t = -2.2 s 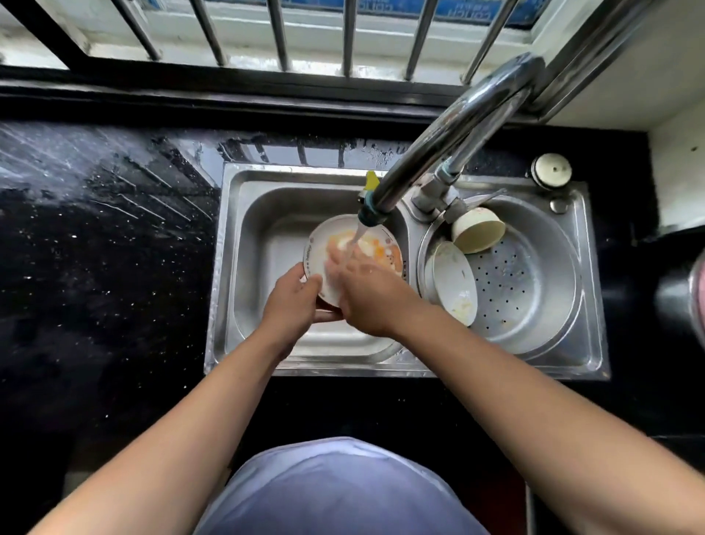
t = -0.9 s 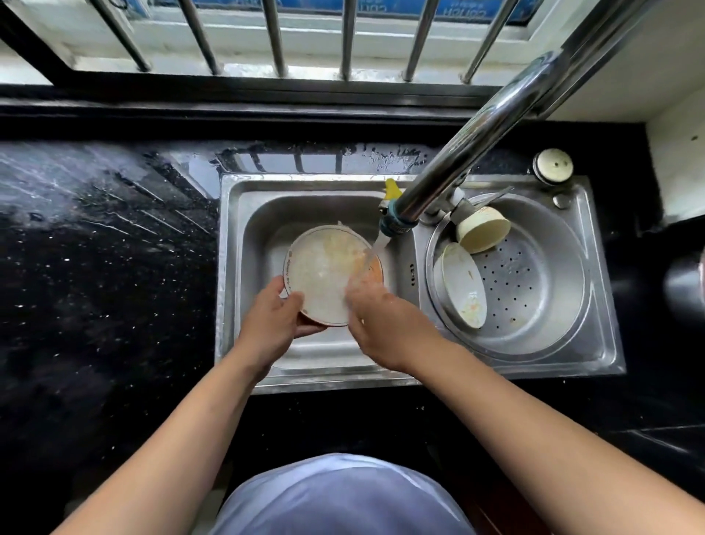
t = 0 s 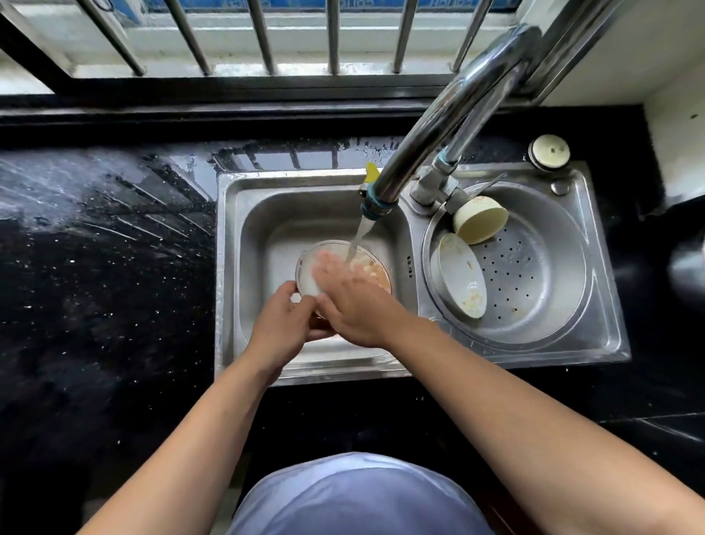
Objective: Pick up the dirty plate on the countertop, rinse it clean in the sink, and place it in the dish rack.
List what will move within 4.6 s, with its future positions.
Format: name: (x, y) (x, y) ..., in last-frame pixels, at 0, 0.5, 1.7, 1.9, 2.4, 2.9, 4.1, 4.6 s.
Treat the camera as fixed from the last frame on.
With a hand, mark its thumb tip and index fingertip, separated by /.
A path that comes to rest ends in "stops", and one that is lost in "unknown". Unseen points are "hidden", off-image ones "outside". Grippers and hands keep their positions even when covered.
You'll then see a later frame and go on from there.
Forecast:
white plate with orange bear print: (343, 278) (331, 280) (338, 271) (354, 275) (372, 291) (513, 274) (524, 233) (518, 244)
left hand: (314, 301)/(317, 299) (289, 273)/(313, 287) (329, 307)/(354, 291) (347, 304)/(355, 293) (350, 283)/(369, 284) (453, 286)/(461, 292) (464, 399)/(477, 368) (467, 398)/(475, 375)
right hand: (319, 296)/(317, 276) (351, 312)/(343, 306) (465, 176)/(464, 179) (462, 208)/(453, 210) (404, 262)/(384, 278) (531, 267)/(526, 273) (568, 231)/(562, 234) (566, 253)/(557, 245)

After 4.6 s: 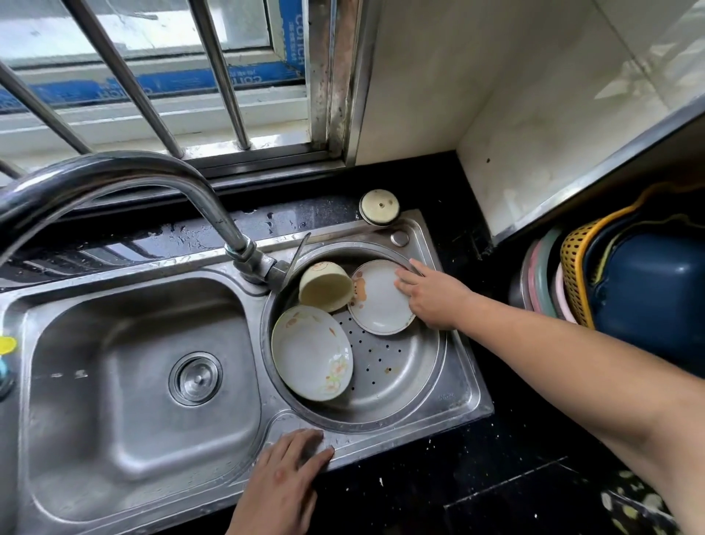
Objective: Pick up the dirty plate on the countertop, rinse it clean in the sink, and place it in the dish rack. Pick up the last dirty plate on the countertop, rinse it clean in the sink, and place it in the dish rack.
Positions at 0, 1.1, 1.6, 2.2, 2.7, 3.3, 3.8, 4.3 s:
white plate with orange bear print: (381, 297) (381, 315) stops
left hand: (309, 517)/(331, 474) outside outside outside outside outside outside outside
right hand: (417, 305)/(413, 295) outside outside outside outside outside outside outside

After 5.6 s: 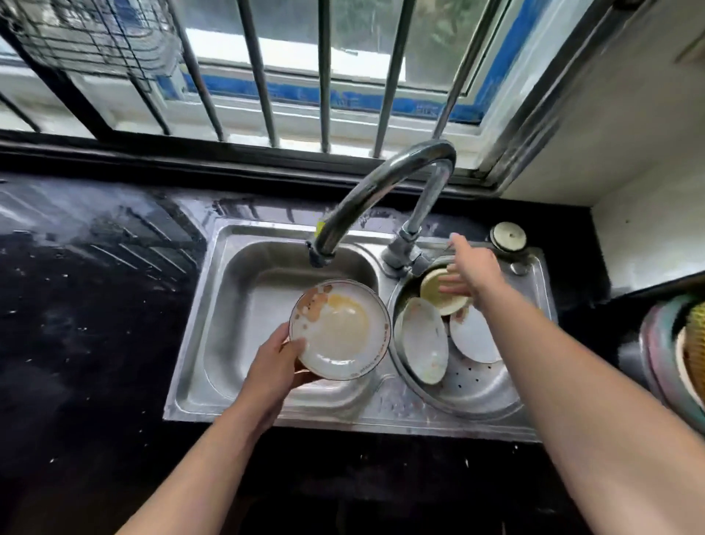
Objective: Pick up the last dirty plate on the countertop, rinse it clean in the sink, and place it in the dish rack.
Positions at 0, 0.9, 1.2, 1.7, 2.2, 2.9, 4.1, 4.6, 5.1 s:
white plate with orange bear print: (339, 329) (323, 312) (310, 307) (311, 318) (313, 312) (295, 311) (312, 308) (323, 317) (280, 300)
chrome faucet lever: (444, 250) (437, 255) (437, 255) (437, 255) (437, 255) (433, 263) (439, 255) stops
left hand: (302, 344)/(317, 325) (288, 326)/(298, 309) (280, 334)/(289, 311) (282, 343)/(289, 319) (283, 337)/(291, 320) (264, 335)/(274, 317) (289, 306)/(303, 275) (280, 332)/(300, 316) (284, 336)/(275, 325)
right hand: (449, 236)/(446, 256) (376, 291)/(372, 282) (288, 341)/(276, 311) (332, 345)/(318, 329) (291, 320)/(289, 304) (423, 274)/(428, 271) (414, 264)/(414, 260) (400, 258)/(406, 253) (273, 271)/(290, 249)

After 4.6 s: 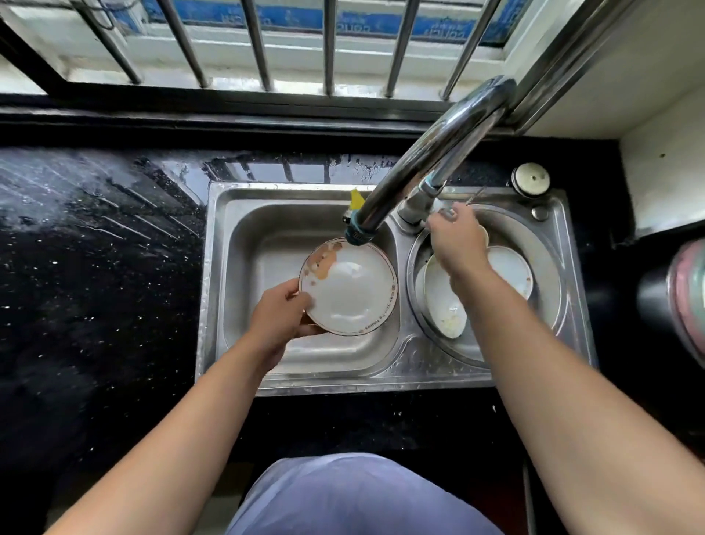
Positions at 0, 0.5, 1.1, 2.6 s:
white plate with orange bear print: (348, 286) (303, 276) (317, 281) (510, 333)
left hand: (305, 307)/(325, 288) (312, 312)/(304, 303) (306, 312)/(314, 317) (471, 350)/(485, 359)
right hand: (430, 218)/(433, 211) (296, 247)/(308, 217) (354, 287)/(323, 306) (546, 341)/(539, 340)

